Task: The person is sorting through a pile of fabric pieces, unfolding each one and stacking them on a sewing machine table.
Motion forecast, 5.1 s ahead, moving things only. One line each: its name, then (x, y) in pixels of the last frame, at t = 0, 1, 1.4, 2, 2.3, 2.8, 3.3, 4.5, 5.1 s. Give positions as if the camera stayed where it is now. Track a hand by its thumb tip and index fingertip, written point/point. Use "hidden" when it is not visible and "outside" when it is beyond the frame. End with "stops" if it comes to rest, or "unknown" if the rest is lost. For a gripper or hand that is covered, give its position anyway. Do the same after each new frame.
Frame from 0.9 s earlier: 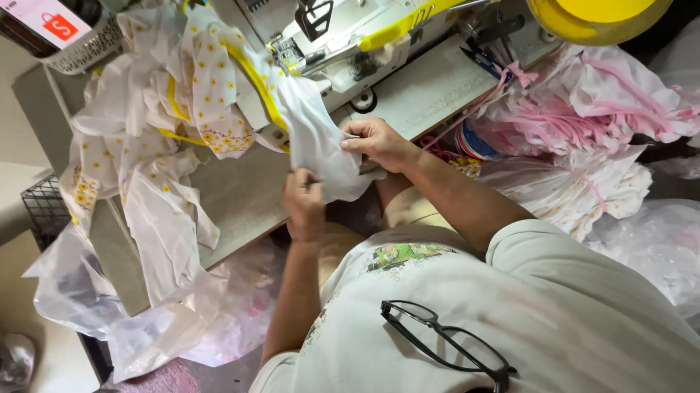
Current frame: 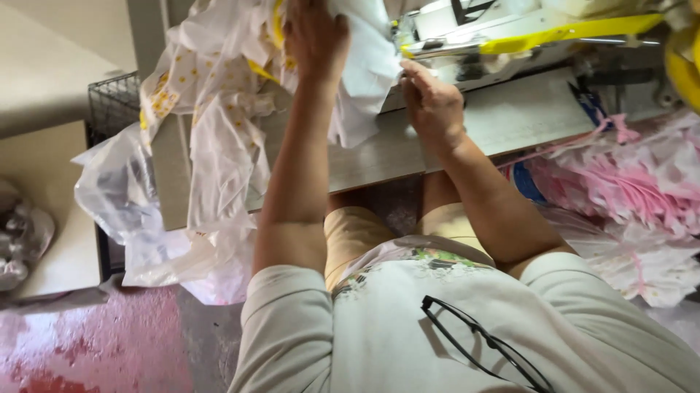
white floral fabric piece with yellow trim: (355, 66) (350, 18) stops
white fabric piece with yellow dots and flowers: (224, 164) (248, 175) (238, 165) (268, 137) (289, 120) (322, 113) (361, 89) (395, 124) (398, 133)
left hand: (333, 23)/outside (210, 202)/(202, 185) (119, 125)/(103, 115) (319, 140)/(325, 130) (338, 103)/(344, 101) (401, 89)/(402, 62) (335, 138)/(339, 120) (388, 190)/(403, 186) (364, 174)/(381, 172)
right hand: (405, 80)/(404, 63) (264, 149)/(259, 79) (342, 171)/(334, 165) (360, 199)/(361, 194) (389, 181)/(387, 179) (428, 157)/(423, 159) (425, 141)/(420, 147) (420, 135)/(408, 124) (412, 112)/(410, 121)

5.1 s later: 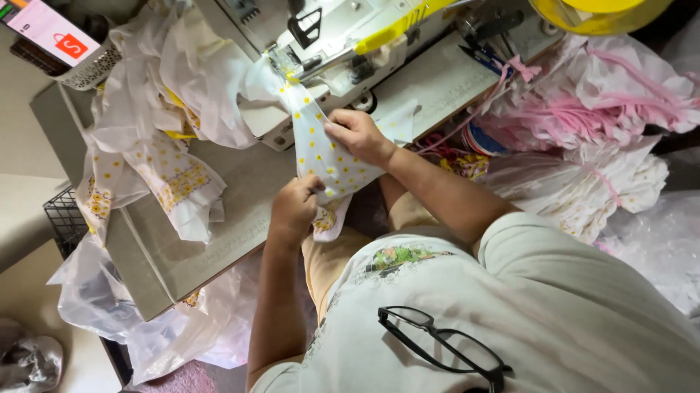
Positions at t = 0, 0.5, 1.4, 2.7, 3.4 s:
white fabric piece with yellow dots and flowers: (325, 147) (286, 126) (266, 96) (264, 195) (277, 159)
left hand: (307, 197)/(323, 189) (246, 94)/(247, 95) (242, 61)/(236, 56) (322, 205)/(320, 203) (285, 123)/(287, 84)
right hand: (325, 126)/(328, 133) (329, 132)/(330, 141) (302, 106)/(295, 95) (257, 198)/(244, 177) (310, 161)/(308, 163)

